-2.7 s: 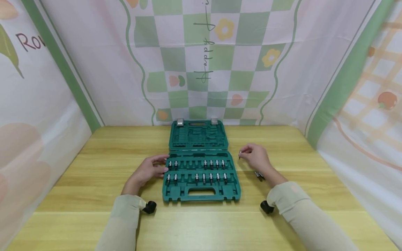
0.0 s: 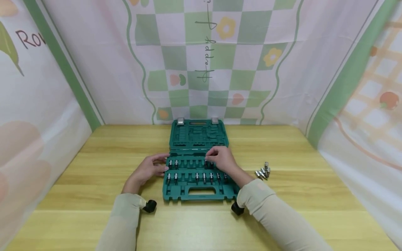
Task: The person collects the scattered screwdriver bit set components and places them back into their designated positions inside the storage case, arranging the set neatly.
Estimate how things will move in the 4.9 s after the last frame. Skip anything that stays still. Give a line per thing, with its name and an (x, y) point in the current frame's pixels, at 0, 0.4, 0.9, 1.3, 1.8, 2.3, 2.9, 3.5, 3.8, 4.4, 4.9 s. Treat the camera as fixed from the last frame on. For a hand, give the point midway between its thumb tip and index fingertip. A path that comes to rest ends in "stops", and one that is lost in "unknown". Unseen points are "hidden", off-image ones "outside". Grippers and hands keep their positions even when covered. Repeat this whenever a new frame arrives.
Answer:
right hand: (214, 158) (210, 158) (208, 160) (208, 160) (209, 157) (217, 154) (226, 151) (237, 154) (242, 154) (256, 153) (264, 157)

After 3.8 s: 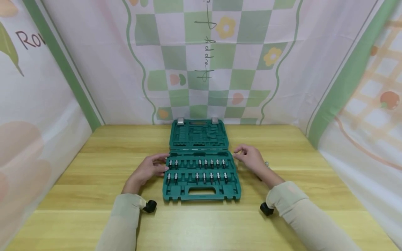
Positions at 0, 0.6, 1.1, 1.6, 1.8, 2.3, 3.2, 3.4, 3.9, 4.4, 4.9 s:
silver socket screwdriver bit: (267, 164) (267, 164) (267, 164) (267, 164) (267, 164) (266, 167) (265, 163) (264, 163) (261, 162) (255, 156) (246, 157)
right hand: (242, 154) (256, 153) (264, 157) (269, 159) (271, 161) (271, 164) (271, 159) (271, 158) (269, 157) (264, 153) (255, 154)

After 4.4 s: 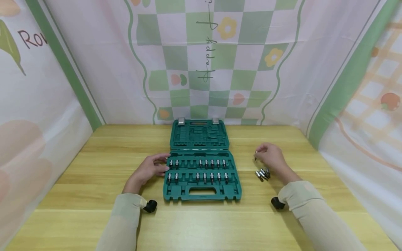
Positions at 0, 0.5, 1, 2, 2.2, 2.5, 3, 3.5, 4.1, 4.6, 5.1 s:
silver socket screwdriver bit: (256, 157) (247, 157) (238, 160) (226, 163) (223, 164) (218, 167) (213, 167) (208, 169) (200, 172) (194, 174) (191, 176)
right hand: (265, 154) (256, 154) (247, 157) (234, 161) (231, 161) (226, 163) (221, 164) (216, 165) (208, 168) (202, 169) (199, 171)

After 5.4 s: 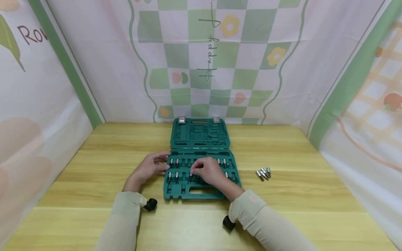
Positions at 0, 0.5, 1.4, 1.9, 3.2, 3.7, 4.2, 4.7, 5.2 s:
right hand: (199, 171) (199, 172) (199, 172) (199, 172) (201, 169) (210, 164) (222, 159) (234, 158) (244, 156)

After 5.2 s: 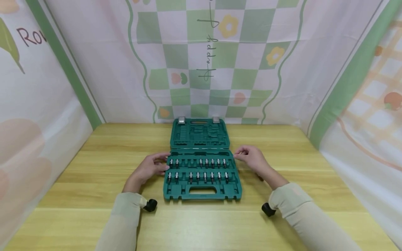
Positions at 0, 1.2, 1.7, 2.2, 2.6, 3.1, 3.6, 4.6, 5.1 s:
silver socket screwdriver bit: (269, 172) (269, 172) (269, 172) (269, 172) (269, 172) (268, 172) (267, 172) (266, 169) (259, 169)
right hand: (244, 156) (261, 160) (266, 162) (270, 165) (271, 166) (272, 168) (271, 169) (271, 164) (266, 165)

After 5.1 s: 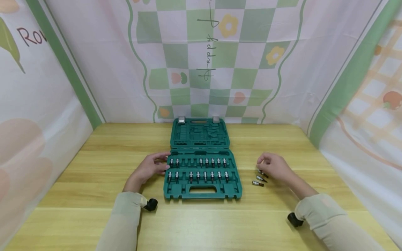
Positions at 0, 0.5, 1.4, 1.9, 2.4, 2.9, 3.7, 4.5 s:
silver socket screwdriver bit: (259, 169) (255, 167) (243, 158) (235, 156) (227, 155) (220, 157) (209, 156) (199, 157)
right hand: (266, 164) (262, 162) (250, 157) (243, 155) (235, 155) (227, 156) (216, 154) (206, 158)

